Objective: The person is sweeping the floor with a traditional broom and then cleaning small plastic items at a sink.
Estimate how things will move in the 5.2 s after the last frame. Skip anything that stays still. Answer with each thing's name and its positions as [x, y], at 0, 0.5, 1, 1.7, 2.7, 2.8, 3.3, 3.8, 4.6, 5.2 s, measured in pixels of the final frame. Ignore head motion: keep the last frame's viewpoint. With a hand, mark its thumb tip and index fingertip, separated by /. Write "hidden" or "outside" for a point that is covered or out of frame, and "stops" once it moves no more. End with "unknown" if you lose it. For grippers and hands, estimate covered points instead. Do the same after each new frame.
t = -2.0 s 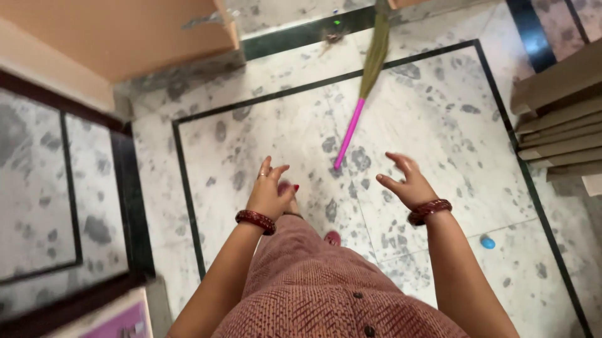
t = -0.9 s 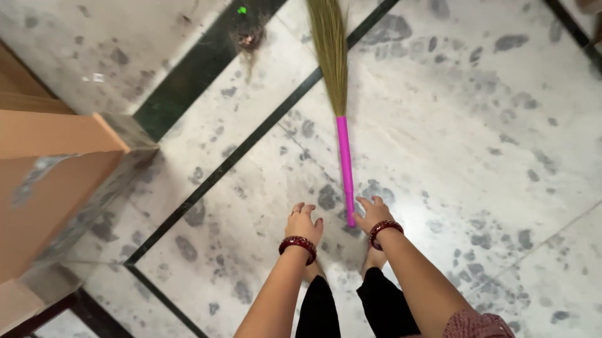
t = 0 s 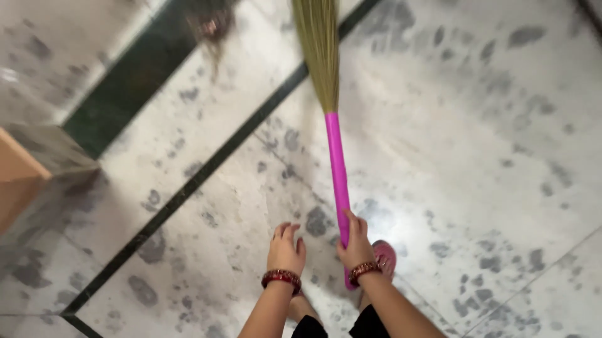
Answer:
grass broom with pink handle: [331, 115] [335, 109] [426, 212] [289, 268] [256, 101] [242, 72] outside outside [239, 193] outside
left hand: [299, 239]/[298, 226] [264, 314]/[262, 285] outside outside outside outside unknown
right hand: [341, 240]/[348, 209] [365, 282]/[377, 253] outside [303, 333]/outside [303, 194]/[311, 216] [295, 164]/[319, 186] [358, 71]/[379, 101] outside [429, 184]/[439, 154] outside

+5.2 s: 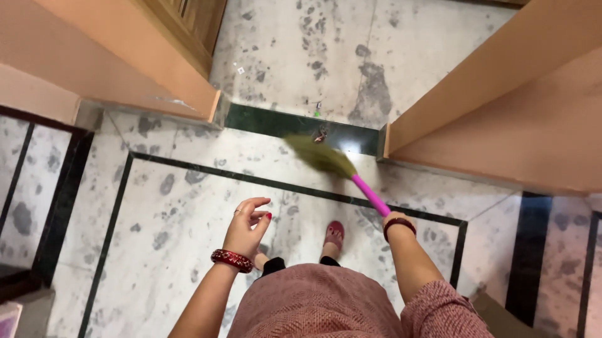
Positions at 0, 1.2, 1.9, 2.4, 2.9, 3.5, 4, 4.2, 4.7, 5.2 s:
grass broom with pink handle: [356, 177] [372, 169] [342, 130] [329, 171] [318, 170] [332, 152] [326, 160] [306, 141] [247, 153] [227, 118]
left hand: [269, 215]/[270, 202] [267, 221]/[267, 207] [270, 214]/[271, 201] [259, 225]/[260, 213] [268, 224]/[268, 211] [264, 224]/[265, 211] [240, 221]/[240, 209] [223, 212]/[224, 202] [154, 184]/[155, 174] [132, 171]/[135, 162]
right hand: [386, 216]/[391, 220] [395, 214]/[405, 219] [378, 198]/[381, 214] [363, 207]/[374, 209] [364, 222]/[376, 226] [376, 215]/[387, 220] [358, 199]/[371, 201] [345, 199]/[358, 203] [286, 178]/[300, 179] [263, 161]/[279, 166]

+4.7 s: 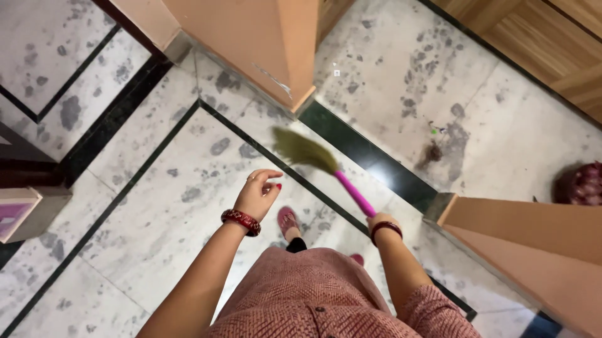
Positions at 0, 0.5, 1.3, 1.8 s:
grass broom with pink handle: [338, 174] [338, 134] [381, 75] [384, 63]
left hand: [277, 187]/[281, 176] [259, 162]/[262, 152] [338, 55]/[341, 47] [372, 29]/[373, 23]
right hand: [367, 217]/[377, 222] [357, 194]/[367, 203] [406, 123]/[412, 132] [414, 112]/[420, 120]

